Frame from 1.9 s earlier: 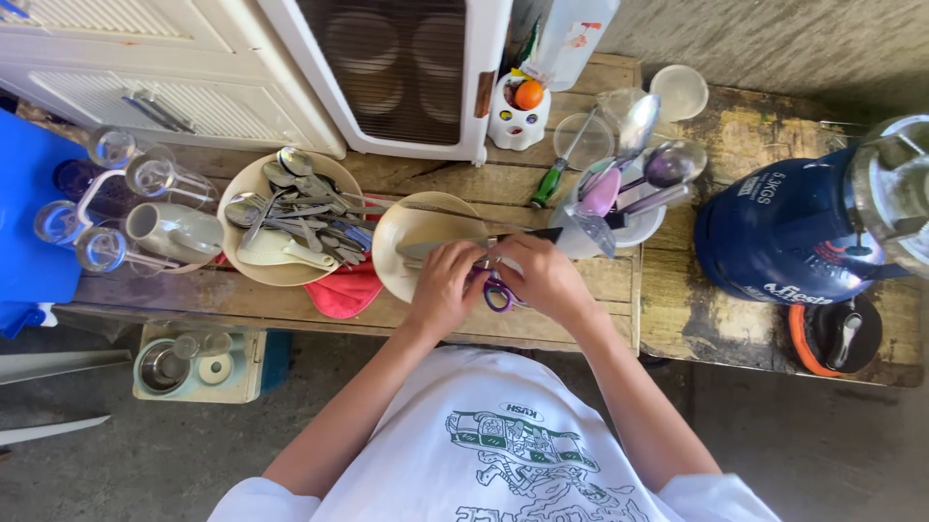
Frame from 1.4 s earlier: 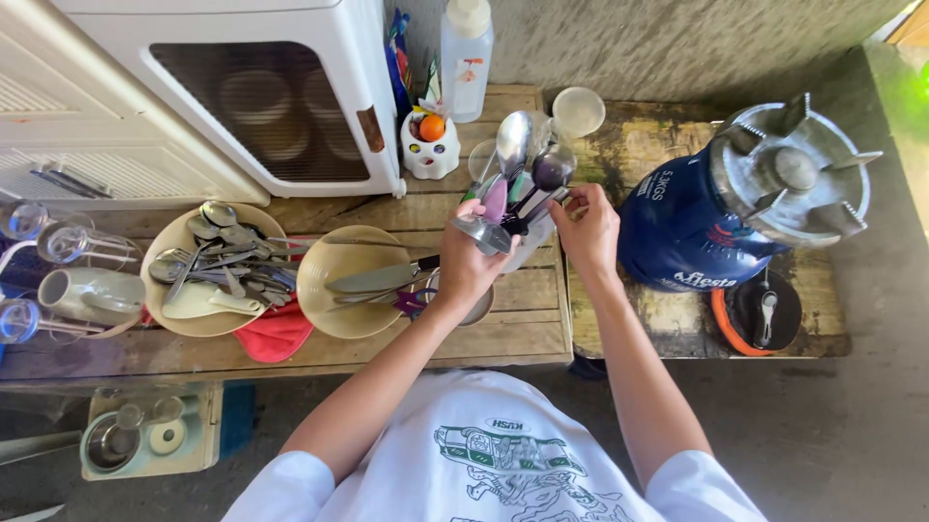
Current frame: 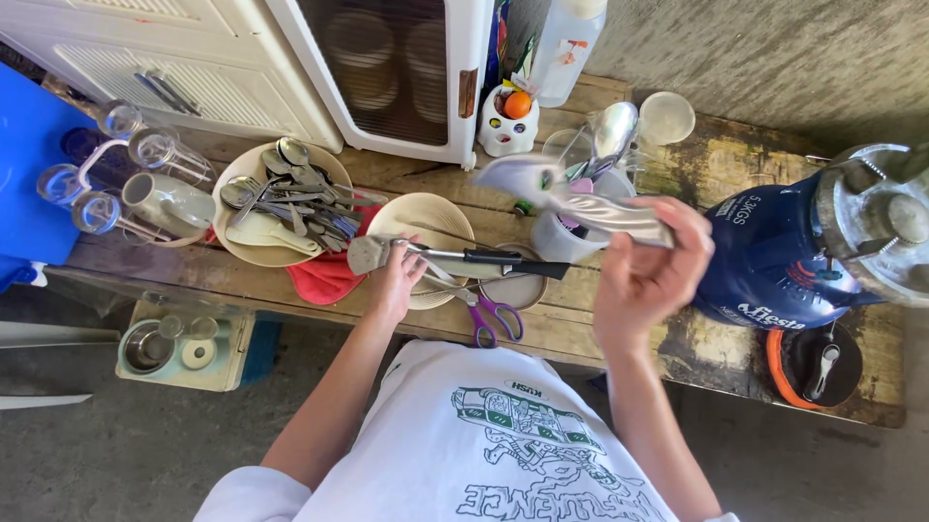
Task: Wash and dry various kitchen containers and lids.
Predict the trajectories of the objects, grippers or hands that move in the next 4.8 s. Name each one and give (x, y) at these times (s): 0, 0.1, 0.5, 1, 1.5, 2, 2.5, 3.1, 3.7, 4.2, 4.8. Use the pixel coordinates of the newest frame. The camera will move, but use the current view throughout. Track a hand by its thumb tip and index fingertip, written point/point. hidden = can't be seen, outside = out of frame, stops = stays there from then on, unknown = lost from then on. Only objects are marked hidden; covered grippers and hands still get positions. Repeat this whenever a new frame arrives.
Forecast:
purple-handled scissors: (488, 313) (488, 313) (488, 313) (488, 313) (470, 302) (498, 299) (485, 287) (448, 270) stops
large black-handled knife: (501, 268) (501, 268) (501, 268) (501, 268) (501, 268) (507, 265) (478, 260) (456, 242) (452, 238) (456, 228) (456, 228)
perforated steel tongs: (443, 233) (443, 233) (443, 233) (443, 233) (443, 233) (436, 227) (432, 205) (413, 199) (420, 179) (430, 184) (430, 184)
metal spatula with black handle: (414, 254) (417, 247) (410, 242) (397, 264) (400, 251) (396, 219) (406, 156) (370, 192) (367, 193) (382, 187) (382, 187)
broad steel serving tongs: (581, 206) (523, 220) (480, 232) (450, 256) (456, 241) (454, 239) (454, 199) (430, 188) (431, 207) (423, 231) (430, 229)
beige bowl: (421, 249) (421, 249) (421, 249) (421, 249) (421, 249) (421, 249) (422, 240) (437, 237) (443, 240) (447, 235) (443, 224)
left hand: (400, 242)/(402, 234) (404, 244)/(409, 241) (402, 250)/(410, 253) (385, 253)/(342, 245) (391, 234)/(360, 245) (368, 214)/(360, 219) (402, 269)/(391, 249) (413, 256)/(402, 242) (403, 243)/(389, 231) (393, 251)/(394, 258) (529, 254)/(519, 208)
right hand: (616, 228)/(658, 215) (579, 221)/(600, 213) (536, 247)/(542, 245) (490, 278)/(500, 253) (473, 292)/(492, 237) (478, 271)/(488, 243) (472, 245)/(488, 223) (448, 227)/(466, 208) (452, 212)/(475, 199) (437, 257)/(440, 240) (600, 226)/(617, 240)

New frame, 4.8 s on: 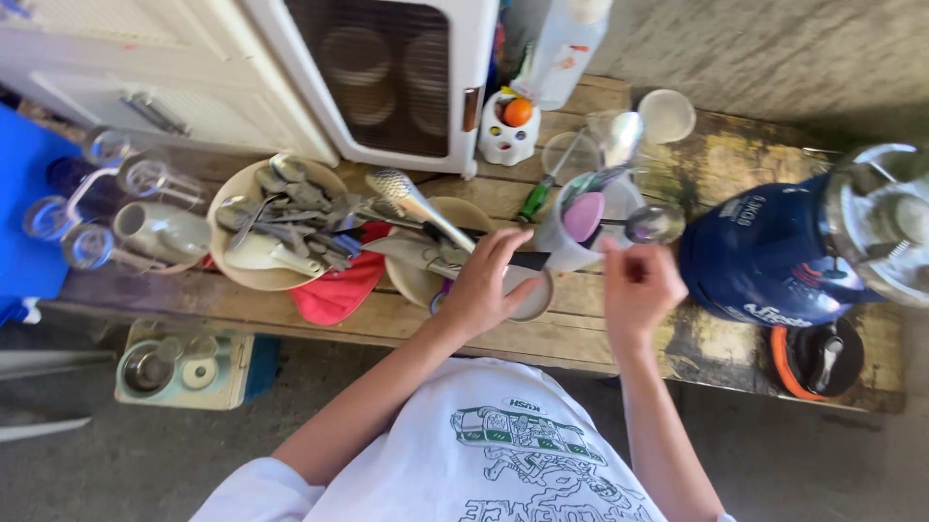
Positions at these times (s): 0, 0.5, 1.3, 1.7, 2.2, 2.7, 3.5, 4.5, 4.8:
purple plastic ladle: (584, 216) (595, 196) (620, 189) (566, 163) (311, 279) (298, 240) (252, 228) stops
bunch of steel ladles: (630, 171) (637, 160) (664, 106) (602, 81) (273, 189) (298, 184) (265, 202) stops
flat metal grater: hidden hidden hidden hidden (597, 196) (597, 196) (597, 196) (577, 162) (475, 209)
mint-handled knife: hidden hidden hidden hidden hidden hidden (617, 181) (681, 170) (668, 206)
left hand: (538, 278)/(526, 233) (593, 217)/(594, 173) (611, 155)/(614, 136) (546, 142)/(546, 118) (265, 259)/(257, 257) (284, 215)/(256, 192) (540, 269)/(542, 248) (542, 134)/(541, 140) (412, 190)/(419, 197)
right hand: (607, 245)/(625, 259) (630, 200)/(636, 200) (648, 145)/(662, 122) (593, 136)/(620, 101) (292, 228)/(280, 192) (288, 214)/(286, 184) (584, 265)/(578, 255) (680, 143)/(676, 144) (575, 195)/(580, 188)

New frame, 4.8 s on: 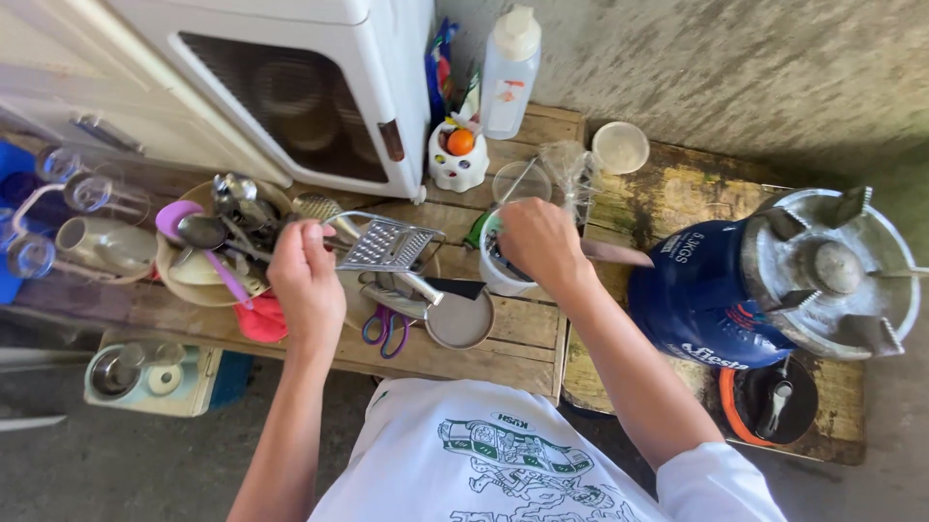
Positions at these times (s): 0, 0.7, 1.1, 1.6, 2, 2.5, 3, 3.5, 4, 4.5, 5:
translucent plastic container: (505, 261) (505, 261) (505, 261) (505, 261) (505, 261) (505, 261) (523, 247) (513, 244) (513, 244) (518, 258) (635, 372)
round taupe lid: (459, 316) (459, 316) (459, 316) (459, 316) (459, 316) (459, 316) (459, 316) (459, 316) (461, 318) (463, 319) (528, 383)
flat metal grater: (383, 245) (375, 288) (277, 287) (260, 253) (238, 241) stops
mint-handled knife: (588, 248) (576, 244) (314, 209) (269, 208) (215, 231) (230, 235) stops
bunch of black-handled utensils: (504, 254) (521, 236) (279, 215) (219, 192) (206, 193) (204, 217) stops
small mint-green utensils: hidden hidden (543, 276) (543, 276) (543, 276) (543, 276) (512, 262) (445, 250) (351, 274) stops
left hand: (313, 225)/(325, 231) (288, 258)/(302, 272) (182, 311)/(199, 317) (217, 279)/(221, 278) (180, 276)/(174, 269) (291, 267)/(275, 240) (507, 301)/(513, 272) (420, 307)/(417, 287) (360, 310)/(359, 296) (455, 353)/(459, 347) (502, 437)/(510, 433)
right hand: (500, 232)/(506, 225) (518, 211)/(536, 193) (270, 205)/(286, 176) (218, 222)/(197, 215) (216, 241)/(184, 224) (322, 269)/(315, 253) (537, 265)/(537, 263) (482, 283)/(479, 259) (395, 316)/(395, 303) (507, 301)/(529, 296) (615, 425)/(638, 432)

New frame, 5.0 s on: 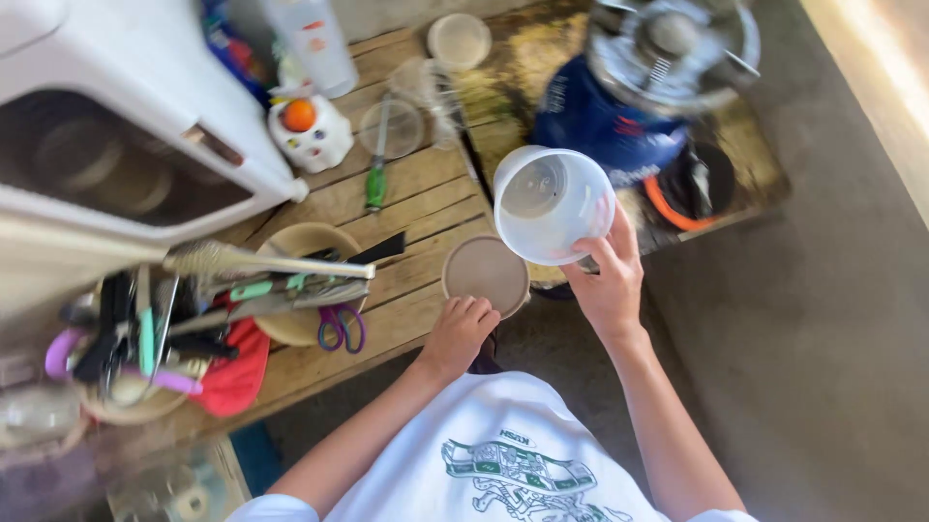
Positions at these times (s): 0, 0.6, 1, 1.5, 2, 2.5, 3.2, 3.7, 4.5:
translucent plastic container: (552, 203) outside outside outside outside outside outside outside outside
round taupe lid: (485, 276) (755, 417) outside outside outside outside outside outside outside
left hand: (487, 331)/(491, 323) (704, 437)/(722, 444) outside outside outside outside outside outside outside
right hand: (560, 256)/(576, 246) outside outside outside outside outside outside outside outside

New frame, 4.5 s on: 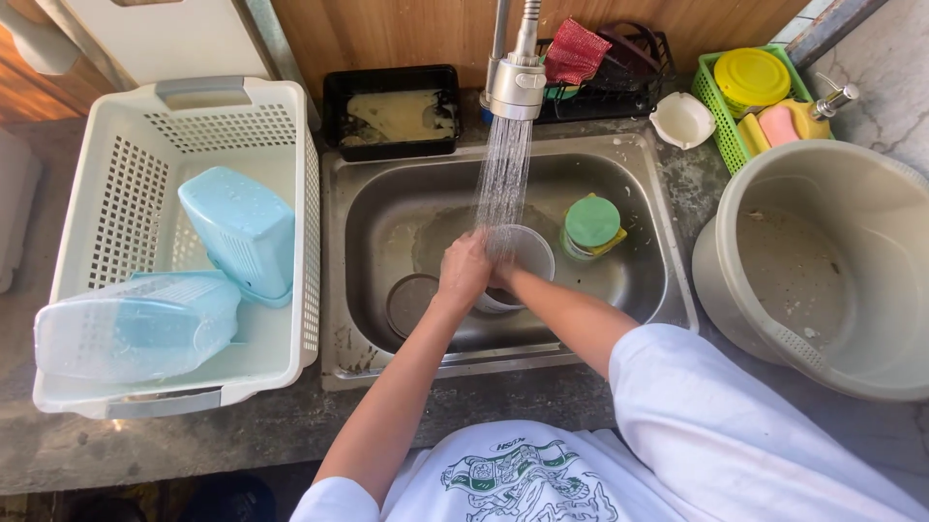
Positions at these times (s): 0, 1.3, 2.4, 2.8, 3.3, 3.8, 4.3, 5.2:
translucent plastic container: (512, 267) (510, 286) (501, 264) (488, 271) (491, 269) (510, 280) (480, 257) (458, 210)
dark steel wool scrubber: hidden hidden hidden hidden (485, 283) (491, 283) (500, 282) (557, 289)
left hand: (479, 246)/(489, 234) (483, 258)/(495, 247) (480, 228)/(481, 231) (465, 238)/(476, 230) (471, 232)/(475, 225) (491, 245)/(512, 233) (469, 235)/(492, 211) (490, 280)/(513, 263)
right hand: (482, 277)/(478, 271) (503, 306)/(500, 298) (460, 263)/(465, 271) (460, 282)/(458, 284) (464, 258)/(458, 261) (494, 295)/(493, 288) (522, 289)/(489, 267) (499, 222)/(482, 222)

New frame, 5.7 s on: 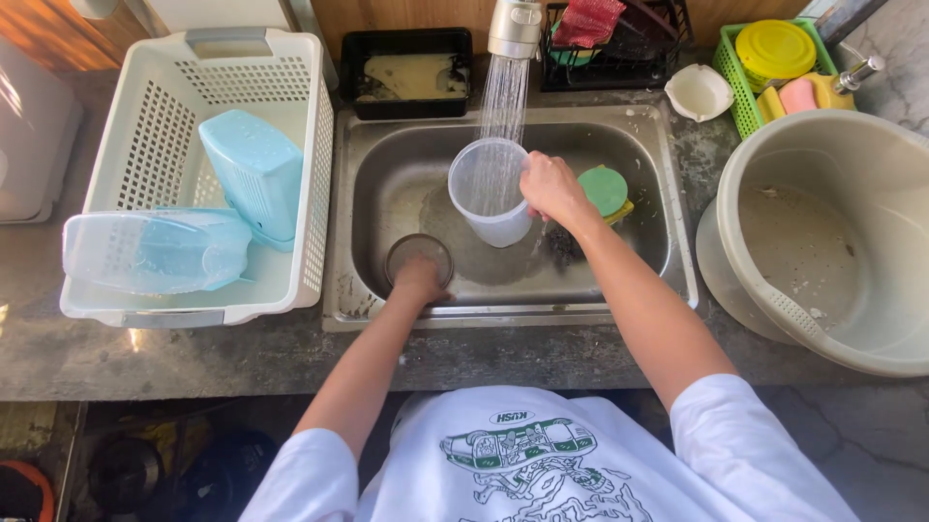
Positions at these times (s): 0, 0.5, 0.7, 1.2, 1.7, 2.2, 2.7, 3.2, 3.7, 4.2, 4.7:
translucent plastic container: (492, 191) (503, 176) (487, 174) (436, 158) stops
round taupe lid: (420, 262) (421, 239) (420, 242) (481, 236) (488, 219) (486, 207) (493, 222) (498, 195) (483, 198) (508, 195) (479, 193)
dark steel wool scrubber: (563, 245) (563, 245) (563, 245) (556, 237) (517, 192) (513, 222) (532, 229) (556, 238) stops
left hand: (451, 293)/(432, 271) (420, 242)/(416, 230) (404, 232)/(396, 223) (450, 222)/(460, 216) (460, 208)/(471, 201) (454, 194)/(467, 185) (465, 198)/(482, 195) (492, 208)/(491, 191) (513, 245)/(511, 201) (492, 193)/(490, 184) (465, 179)/(465, 165)
right hand: (529, 173)/(523, 170) (561, 184)/(550, 191) (529, 178)/(520, 191) (553, 247)/(555, 216) (498, 211)/(503, 184) (511, 224)/(514, 199) (498, 198)/(502, 169) (522, 242)/(523, 230) (518, 195)/(504, 194) (532, 212)/(521, 190) (502, 97)/(491, 107)

